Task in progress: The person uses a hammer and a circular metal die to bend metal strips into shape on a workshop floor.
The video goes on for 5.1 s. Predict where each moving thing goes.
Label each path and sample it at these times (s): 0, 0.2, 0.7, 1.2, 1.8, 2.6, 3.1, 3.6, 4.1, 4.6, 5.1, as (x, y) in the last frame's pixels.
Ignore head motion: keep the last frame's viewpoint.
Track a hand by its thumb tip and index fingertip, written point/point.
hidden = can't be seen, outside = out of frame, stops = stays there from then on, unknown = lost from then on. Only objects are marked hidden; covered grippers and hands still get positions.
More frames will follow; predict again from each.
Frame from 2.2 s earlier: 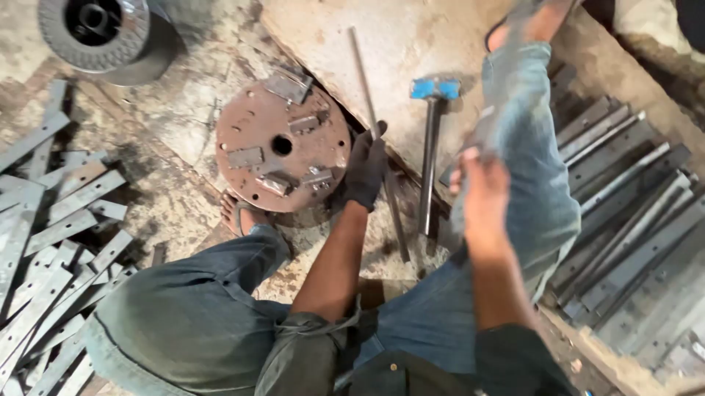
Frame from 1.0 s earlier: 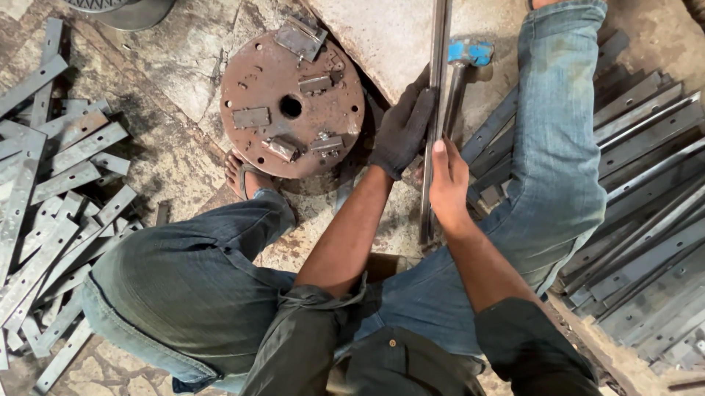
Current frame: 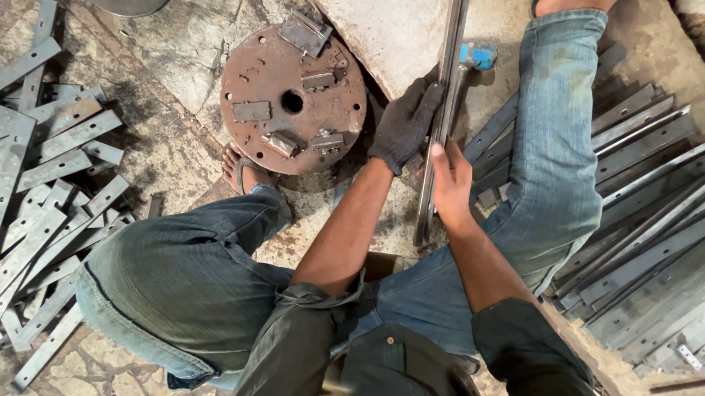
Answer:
flat metal strip with holes: (448, 99) (450, 99) (441, 97) (427, 100) (414, 104) (411, 85) stops
thin dark metal bar: (439, 112) (439, 111) (433, 111) (387, 152) stops
left hand: (440, 87)/(440, 70) (442, 88)/(441, 69) (433, 84)/(433, 67) (391, 148)/(379, 146) (407, 124)/(405, 124) outside outside (364, 393)/(348, 381) (373, 380)/(359, 373) (371, 390)/(360, 384) outside/(370, 392)
right hand: (437, 146)/(430, 137) (427, 150)/(426, 144) (431, 144)/(430, 129) (417, 141)/(440, 123) (392, 216)/(401, 199) (419, 395)/(409, 382) outside/(390, 377) (393, 368)/(381, 347) (393, 373)/(388, 348) (410, 374)/(411, 357) (419, 389)/(402, 379)

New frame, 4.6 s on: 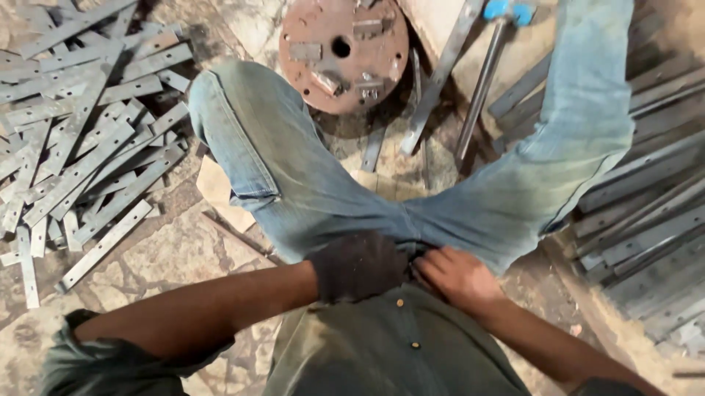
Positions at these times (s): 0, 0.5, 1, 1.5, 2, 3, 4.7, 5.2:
left hand: (389, 272)/(379, 266) (388, 287)/(386, 277) (392, 293)/(386, 282) (390, 271)/(381, 270) (365, 292)/(369, 280) (420, 95)/(400, 97) unknown
right hand: (422, 281)/(425, 265) (428, 297)/(414, 280) (432, 298)/(423, 283) (418, 285)/(416, 273) (442, 295)/(449, 276) (445, 38)/(458, 41) (424, 102)/(428, 94) (426, 44)/(452, 36)

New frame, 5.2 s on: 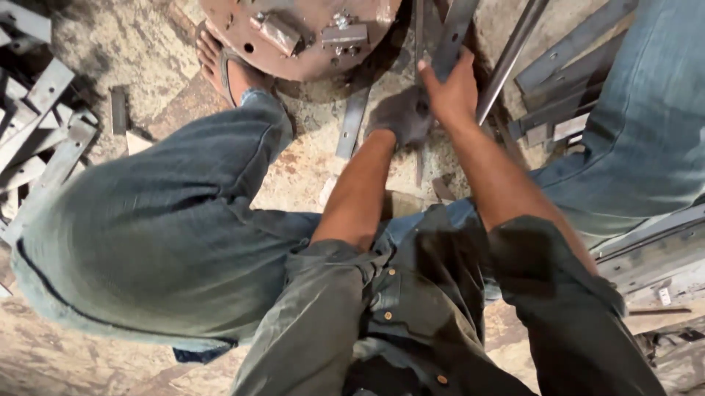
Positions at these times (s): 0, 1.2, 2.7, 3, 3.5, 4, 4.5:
blue-headed hammer: (518, 38) (518, 38) (538, 51) (583, 30) (548, 17) (531, 26) (515, 23)
flat metal strip with holes: (451, 42) (499, 46) (457, 24) (467, 7) (480, 8) (464, 18) (462, 22)
left hand: (434, 100)/(424, 102) (515, 44)/(531, 76) (443, 76)/(438, 95) (458, 44)/(452, 65) (465, 53)/(450, 78) (441, 93)/(427, 126) (431, 103)/(421, 132)
right hand: (423, 65)/(462, 45) (565, 38)/(536, 23) (516, 87)/(518, 93) (543, 65)/(530, 78) (528, 51)/(531, 72) (520, 58)/(524, 74) (511, 40)/(519, 56)

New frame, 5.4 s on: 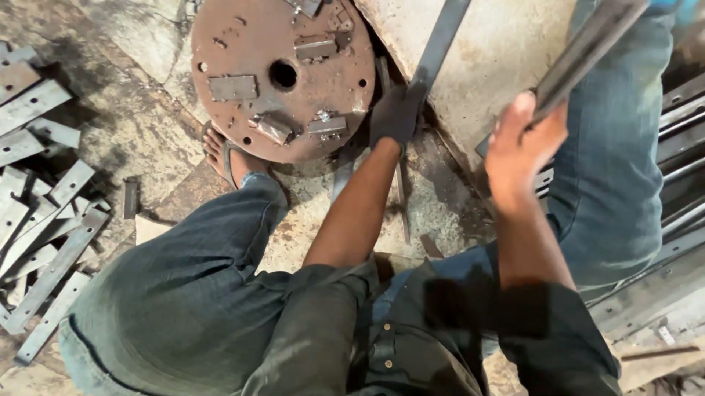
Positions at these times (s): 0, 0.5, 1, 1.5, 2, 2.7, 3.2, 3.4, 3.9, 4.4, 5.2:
blue-headed hammer: (578, 61) (539, 66) (502, 87) (493, 84) (515, 92) (592, 146) (592, 146) (592, 146) (592, 146) (531, 94) (521, 99)
flat metal strip with holes: (441, 38) (434, 48) (434, 67) (429, 83) (445, 73) (531, 92) (452, 70) (459, 77) (478, 55) (439, 53) (441, 62)
left hand: (423, 85)/(416, 105) (413, 101)/(407, 118) (407, 135)/(402, 160) (398, 155)/(393, 183) (422, 134)/(421, 159) (426, 136)/(431, 120) (435, 88)/(453, 126) (446, 70)/(473, 95) (470, 52)/(502, 71) (423, 114)/(427, 129) (419, 119)/(422, 139)
right hand: (516, 93)/(518, 91) (494, 104)/(493, 119) (475, 102)/(487, 114) (468, 86)/(479, 97) (489, 107)/(513, 98) (526, 105)/(539, 102) (469, 99)/(479, 69) (475, 96)/(479, 75) (537, 74)/(560, 66) (494, 103)/(518, 101) (484, 103)/(496, 114)

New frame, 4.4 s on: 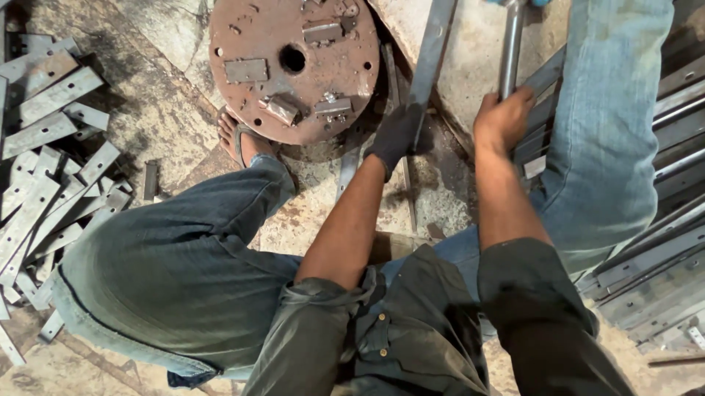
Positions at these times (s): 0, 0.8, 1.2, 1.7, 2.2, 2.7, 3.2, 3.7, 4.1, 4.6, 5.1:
blue-headed hammer: (510, 66) (480, 53) (528, 49) (560, 64) (481, 64) (481, 80) (502, 78) (511, 63) (594, 1) (517, 32) (506, 61)
flat metal strip with holes: (434, 42) (437, 51) (444, 50) (436, 49) (437, 57) (437, 60) (473, 29) (470, 16) (449, 25) (447, 47) (441, 41)
left hand: (420, 102)/(425, 117) (417, 108)/(420, 128) (418, 113)/(420, 136) (408, 121)/(412, 145) (407, 131)/(409, 155) (408, 126)/(412, 150) (459, 46)/(484, 81) (457, 34)/(473, 71) (422, 102)/(423, 125) (419, 128)/(417, 151) (417, 127)/(415, 147)
right hand: (493, 93)/(517, 90) (478, 88)/(492, 101) (517, 89)/(532, 79) (529, 84)/(521, 88) (465, 82)/(477, 96) (475, 93)/(482, 110) (480, 102)/(471, 105) (482, 87)/(475, 98) (508, 72)/(514, 79) (474, 75)/(484, 87) (477, 79)/(483, 96)

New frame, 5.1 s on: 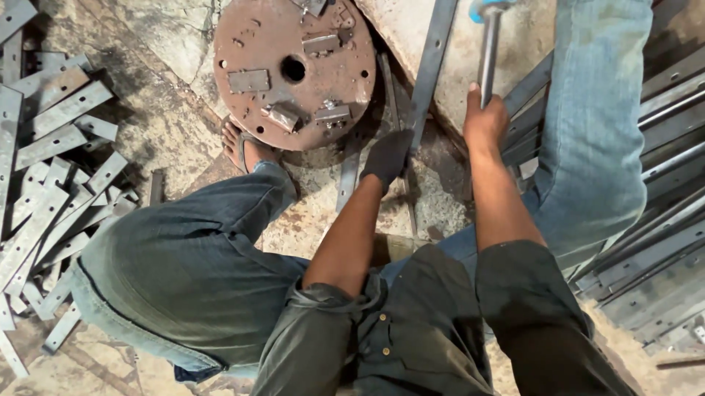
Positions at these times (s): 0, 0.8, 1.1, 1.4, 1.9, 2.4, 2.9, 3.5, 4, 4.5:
blue-headed hammer: (488, 68) (505, 76) (509, 75) (509, 74) (507, 71) (560, 43) (467, 60) (495, 79) (503, 74) (495, 72)
flat metal strip with holes: (435, 49) (462, 38) (466, 33) (466, 26) (468, 30) (443, 68) (439, 69) (465, 23) (474, 15) (456, 20)
left hand: (413, 133)/(413, 152) (449, 43)/(468, 76) (456, 45)/(473, 78) (460, 41)/(482, 74) (472, 51)/(486, 80) (427, 169)/(425, 181) (426, 155)/(423, 170) (458, 42)/(477, 74) (462, 29)/(485, 57) (452, 43)/(482, 61)
right hand: (471, 85)/(478, 101) (494, 81)/(471, 97) (497, 81)/(477, 94) (484, 91)/(484, 87) (495, 81)/(476, 98) (524, 52)/(542, 47) (458, 87)/(472, 94) (486, 93)/(476, 99) (481, 92)/(478, 79) (475, 93)/(466, 90)

